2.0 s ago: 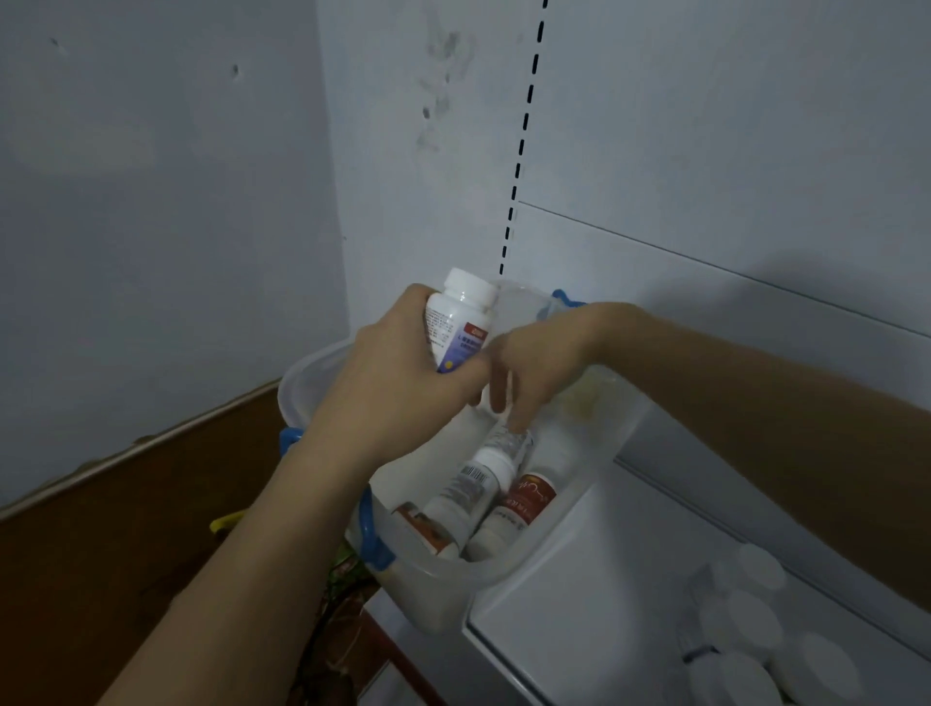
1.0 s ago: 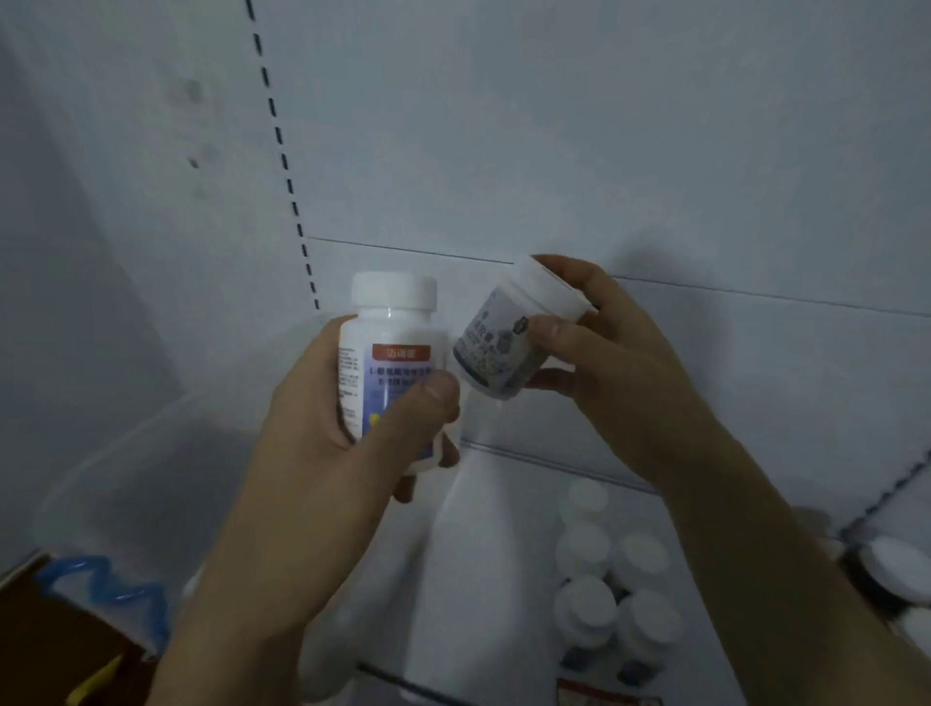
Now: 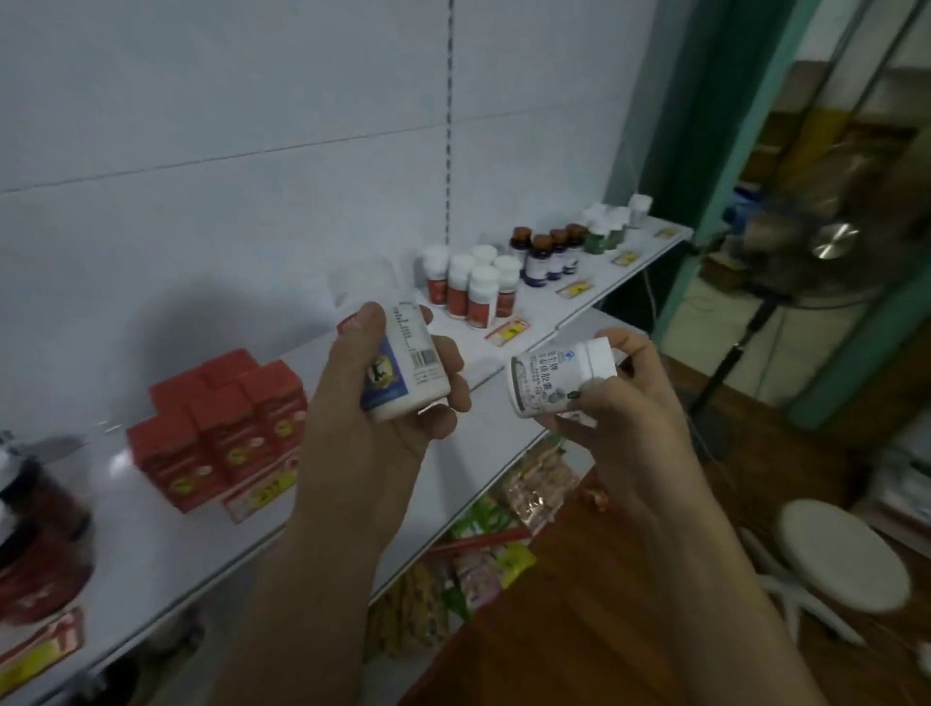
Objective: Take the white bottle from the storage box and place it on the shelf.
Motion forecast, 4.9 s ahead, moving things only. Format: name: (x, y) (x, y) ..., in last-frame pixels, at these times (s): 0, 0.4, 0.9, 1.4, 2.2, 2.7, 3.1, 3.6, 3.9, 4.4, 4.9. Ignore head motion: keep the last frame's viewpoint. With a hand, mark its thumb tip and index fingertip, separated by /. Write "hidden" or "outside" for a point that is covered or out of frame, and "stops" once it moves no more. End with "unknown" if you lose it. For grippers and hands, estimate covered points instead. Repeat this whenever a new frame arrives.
white bottle with blue label: (390, 342) (594, 264) (653, 181) (708, 160) (655, 164) (656, 169) (657, 174) (657, 185) (645, 207) (682, 289) (607, 435)
white bottle with grey label: (561, 377) (701, 329) (715, 245) (754, 194) (686, 172) (665, 191) (665, 188) (680, 179) hidden hidden hidden
left hand: (412, 317)/(448, 321) (606, 241)/(620, 259) (655, 159)/(669, 173) (731, 136)/(704, 159) (659, 154)/(661, 162) (662, 157)/(655, 167) (653, 170)/(662, 168) (659, 180)/(654, 179) (653, 197)/(633, 201) (687, 287)/(667, 270) (611, 445)/(592, 404)
right hand: (571, 399)/(586, 349) (710, 325)/(701, 305) (725, 234)/(716, 234) (762, 192)/(755, 186) (679, 185)/(671, 172) (658, 207)/(640, 199) (656, 209)/(629, 195) (629, 169)/(611, 164) (614, 180)/(594, 179) (611, 246)/(587, 253) (498, 367)/(485, 393)

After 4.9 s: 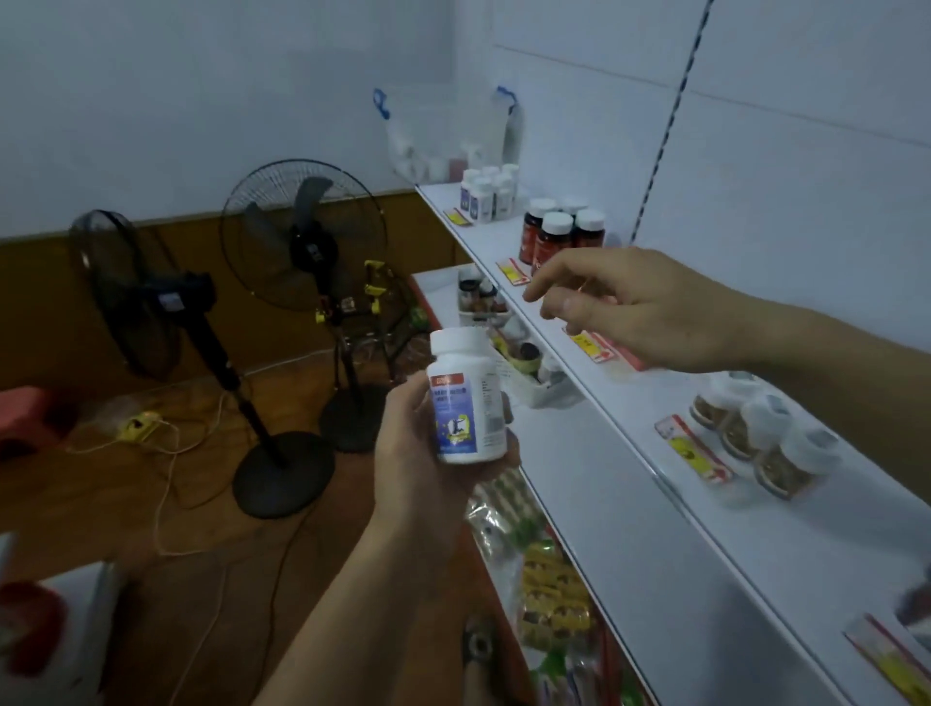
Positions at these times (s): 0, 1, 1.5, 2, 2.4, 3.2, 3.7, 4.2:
white bottle with blue label: (467, 396) (518, 135) (523, 172) (522, 181) stops
left hand: (449, 376)/(504, 391) (481, 141)/(492, 141) (500, 178)/(513, 160) (499, 176)/(515, 162) (480, 112)/(494, 100) (415, 105)/(399, 109) (421, 76)/(424, 61) (419, 84)/(419, 80)
right hand: (549, 295)/(532, 300) (519, 130)/(518, 121) (524, 176)/(517, 167) (520, 187)/(521, 172) (514, 118)/(514, 102) unknown

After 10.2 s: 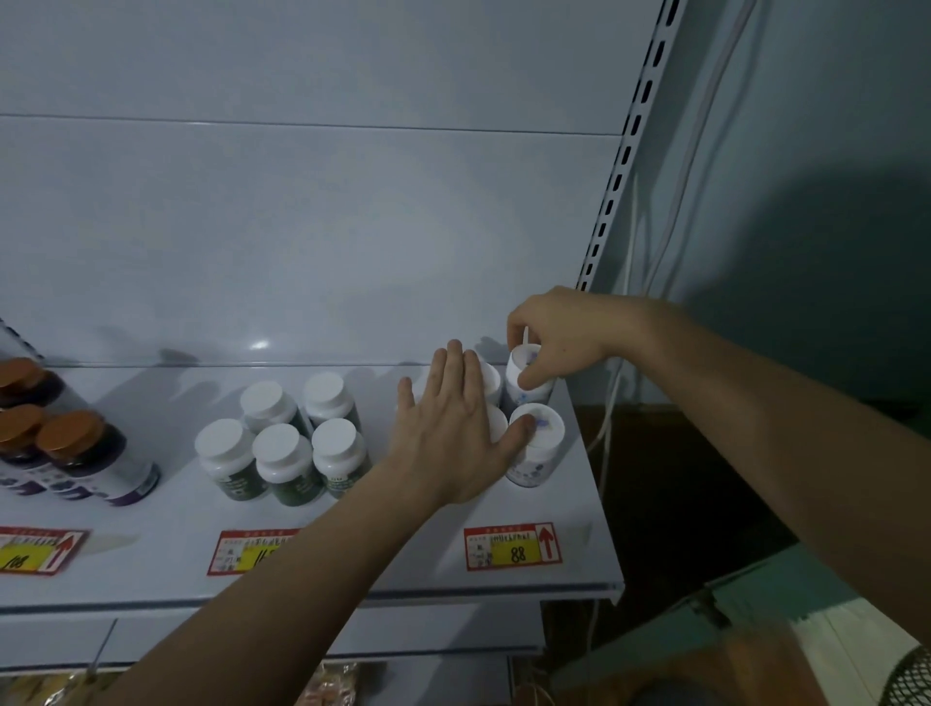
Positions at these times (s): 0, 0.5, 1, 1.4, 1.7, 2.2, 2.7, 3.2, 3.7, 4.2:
left hand: (533, 415)/(470, 348) (534, 412)/(469, 348) (155, 356)/(134, 296) outside unknown
right hand: (520, 386)/(515, 353) (505, 387)/(505, 371) (334, 324)/(330, 280) outside unknown

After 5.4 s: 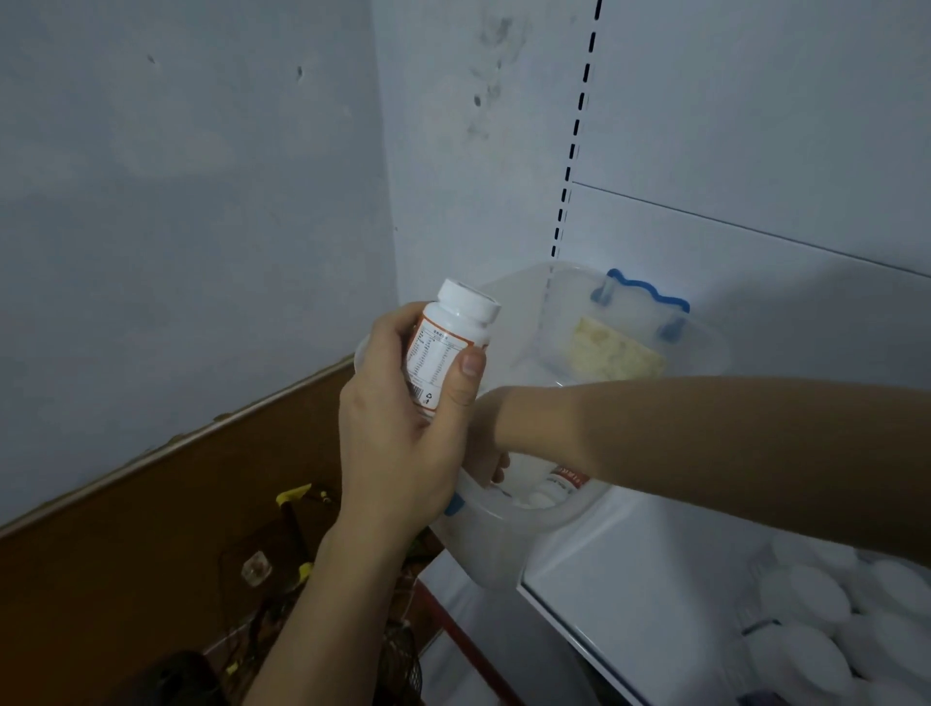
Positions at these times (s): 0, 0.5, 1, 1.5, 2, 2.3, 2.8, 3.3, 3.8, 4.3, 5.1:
white bottle with orange label: (448, 346) (435, 332) (727, 431) outside hidden hidden hidden hidden hidden hidden hidden
white bottle with grey label: hidden (550, 358) (791, 442) outside hidden hidden hidden hidden hidden hidden hidden
left hand: (473, 343)/(436, 307) (446, 325)/(430, 305) (654, 383)/(668, 361) (920, 497)/(917, 477) unknown

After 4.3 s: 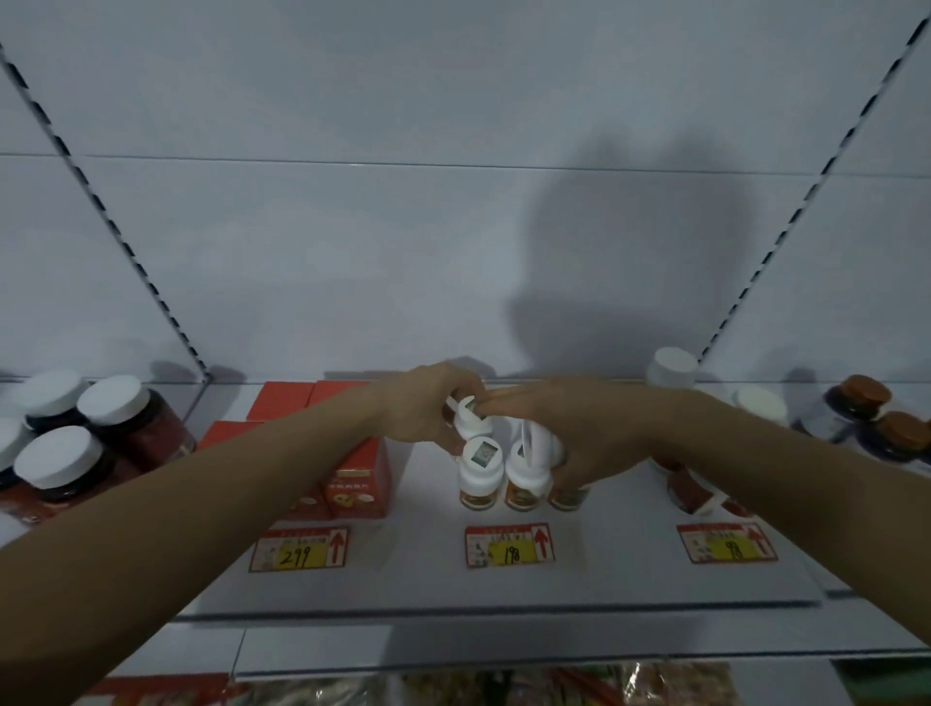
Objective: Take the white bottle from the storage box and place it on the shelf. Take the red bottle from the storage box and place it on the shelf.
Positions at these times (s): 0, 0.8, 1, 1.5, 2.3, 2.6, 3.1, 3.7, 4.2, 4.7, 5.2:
white bottle with grey label: (534, 444) (566, 401) (664, 390) outside outside outside outside outside outside outside outside
left hand: (467, 453)/(480, 414) (447, 403)/(483, 372) (529, 374)/(562, 344) (914, 447)/outside outside outside outside outside outside outside outside
right hand: (541, 486)/(470, 412) (558, 442)/(508, 356) (619, 383)/(636, 333) outside outside outside outside outside outside outside outside

